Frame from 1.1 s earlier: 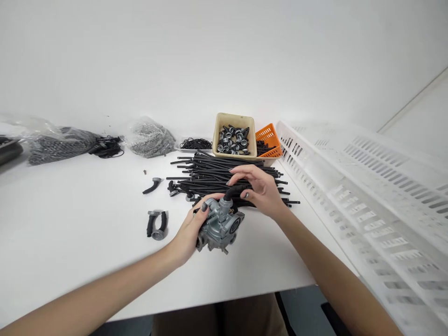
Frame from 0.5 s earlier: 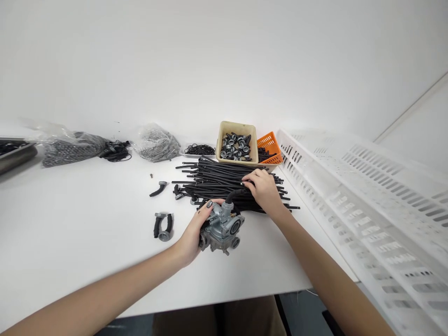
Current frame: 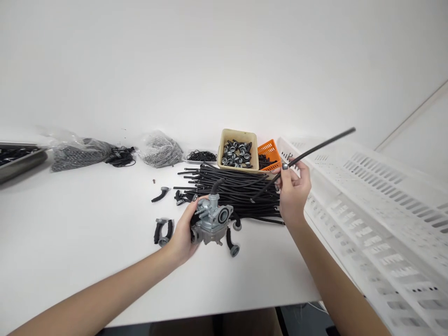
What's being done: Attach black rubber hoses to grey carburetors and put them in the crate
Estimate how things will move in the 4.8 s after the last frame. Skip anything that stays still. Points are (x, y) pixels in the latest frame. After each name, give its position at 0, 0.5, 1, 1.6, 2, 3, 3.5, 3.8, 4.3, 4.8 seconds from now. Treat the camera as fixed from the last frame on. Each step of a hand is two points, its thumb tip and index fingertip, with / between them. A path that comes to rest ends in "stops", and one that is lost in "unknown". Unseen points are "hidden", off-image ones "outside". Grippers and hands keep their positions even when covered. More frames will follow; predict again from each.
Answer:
grey carburetor: (211, 221) (192, 197) (192, 197) (189, 199) (186, 198) (181, 199) (186, 200) (195, 203) (202, 208) (205, 215)
long black rubber hose: (301, 157) (261, 183) (265, 203) (270, 222) (269, 224) (266, 226) (233, 190) (216, 190) (220, 208) (192, 192)
left hand: (200, 198)/(212, 196) (174, 181)/(194, 182) (177, 181)/(193, 180) (170, 183)/(184, 183) (167, 184)/(178, 186) (160, 189)/(172, 187) (167, 188)/(177, 185) (177, 188)/(188, 186) (182, 184)/(203, 193) (197, 190)/(211, 196)
right hand: (283, 167)/(287, 161) (252, 181)/(250, 176) (225, 208)/(224, 207) (218, 217)/(227, 219) (217, 215)/(226, 218) (208, 216)/(223, 221) (215, 205)/(217, 202) (214, 211)/(218, 189) (213, 224)/(214, 184) (215, 236)/(219, 179)

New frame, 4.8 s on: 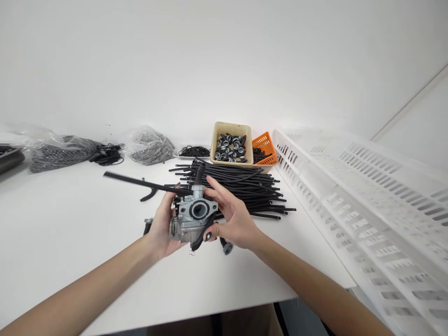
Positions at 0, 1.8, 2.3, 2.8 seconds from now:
grey carburetor: (194, 215) (187, 197) (189, 200) (202, 160)
long black rubber hose: (178, 191) (200, 209) (207, 208) (226, 173)
left hand: (185, 188)/(201, 194) (183, 192)/(180, 177) (180, 187)/(184, 177) (167, 196)/(171, 163)
right hand: (202, 239)/(208, 175) (196, 220)/(210, 175) (196, 218)/(205, 181) (207, 186)/(224, 140)

